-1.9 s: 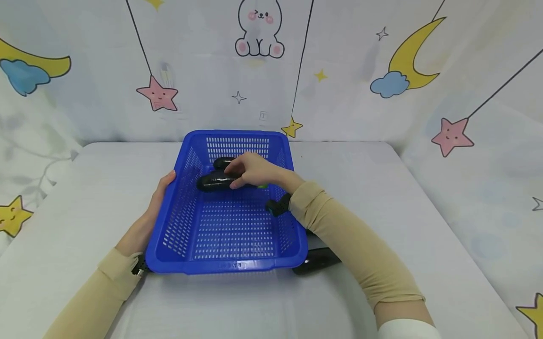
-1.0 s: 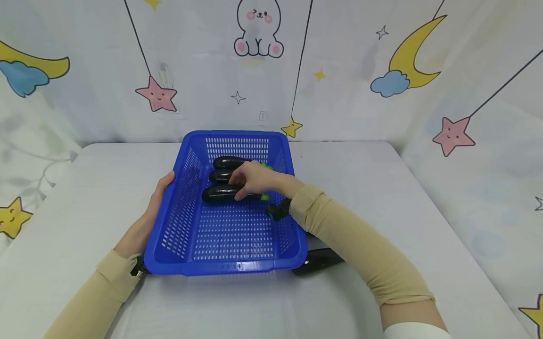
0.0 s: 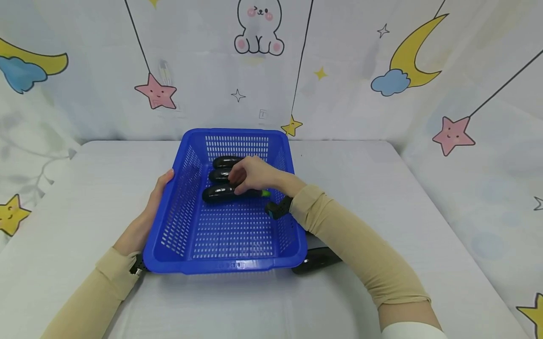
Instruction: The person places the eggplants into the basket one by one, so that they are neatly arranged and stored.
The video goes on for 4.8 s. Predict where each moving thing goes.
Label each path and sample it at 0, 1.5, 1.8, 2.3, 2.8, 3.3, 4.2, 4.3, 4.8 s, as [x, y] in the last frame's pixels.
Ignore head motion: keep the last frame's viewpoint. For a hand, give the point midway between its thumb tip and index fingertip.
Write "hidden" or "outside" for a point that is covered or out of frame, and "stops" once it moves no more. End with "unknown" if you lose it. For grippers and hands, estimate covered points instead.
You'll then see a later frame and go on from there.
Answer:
right hand: [233, 188] [232, 182] [232, 181] [242, 171] [263, 166] [291, 167] [322, 202] [325, 204] [327, 211]

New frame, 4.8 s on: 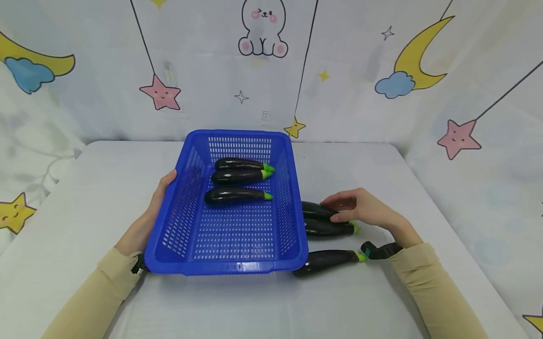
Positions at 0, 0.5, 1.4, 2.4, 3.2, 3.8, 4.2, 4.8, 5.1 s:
dark purple eggplant with green stem: [322, 212] [322, 211] [322, 211] [325, 204] [332, 186] [329, 185] [321, 184] [294, 179] [285, 179]
right hand: [329, 213] [328, 213] [328, 214] [332, 206] [346, 189] [344, 189] [335, 187] [308, 183] [300, 183]

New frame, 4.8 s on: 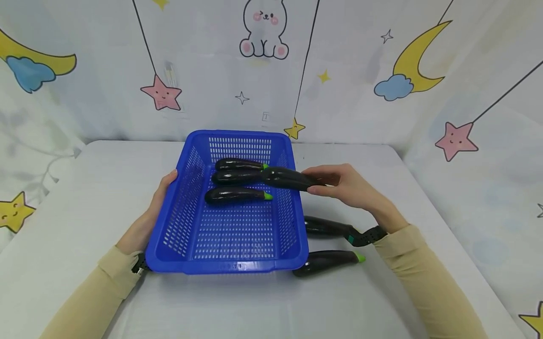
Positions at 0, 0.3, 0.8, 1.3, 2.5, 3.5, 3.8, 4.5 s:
dark purple eggplant with green stem: [294, 180] [286, 179] [269, 177] [248, 172] [222, 194] [232, 205] stops
right hand: [308, 184] [301, 183] [284, 178] [261, 168] [232, 192] [240, 202] stops

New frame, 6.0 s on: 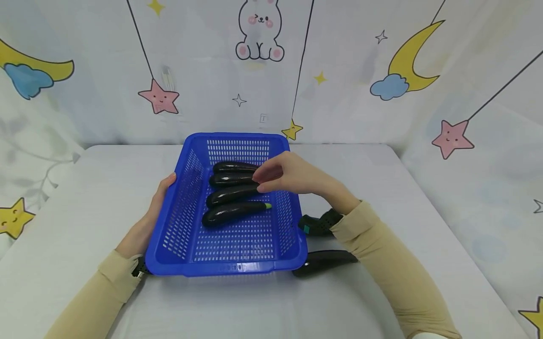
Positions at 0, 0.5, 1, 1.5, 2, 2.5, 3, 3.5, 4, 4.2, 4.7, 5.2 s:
right hand: [257, 186] [293, 184] [313, 202] [319, 213] [319, 222] stops

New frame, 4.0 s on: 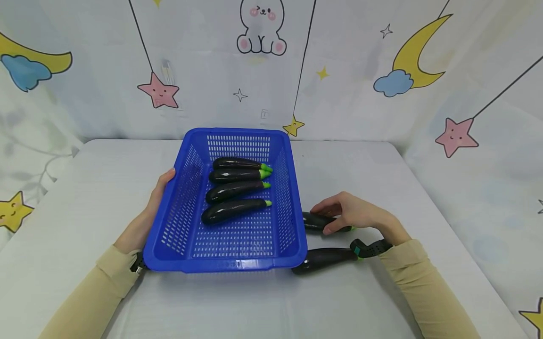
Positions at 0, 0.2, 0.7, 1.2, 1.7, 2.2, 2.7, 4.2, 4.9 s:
dark purple eggplant with green stem: [323, 222] [323, 222] [323, 222] [323, 221] [323, 217] [324, 208] [327, 199] stops
right hand: [319, 224] [319, 224] [318, 223] [318, 222] [318, 218] [320, 209] [325, 200] stops

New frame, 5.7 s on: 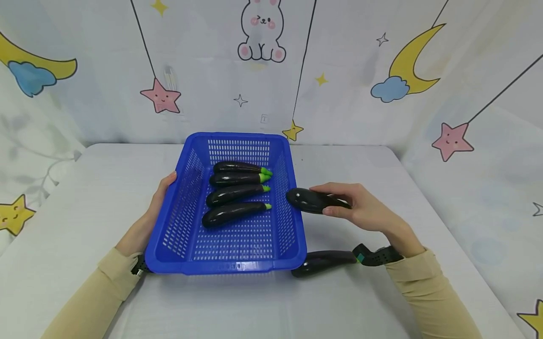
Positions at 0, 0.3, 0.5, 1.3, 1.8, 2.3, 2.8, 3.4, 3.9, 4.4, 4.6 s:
dark purple eggplant with green stem: [318, 202] [312, 200] [306, 197] [276, 192] [259, 189] [238, 194] [232, 202] [228, 216] [228, 223] [235, 224] [236, 223]
right hand: [318, 202] [311, 200] [306, 198] [275, 192] [257, 189] [236, 192] [227, 203] [225, 215] [227, 224] [233, 225] [233, 225]

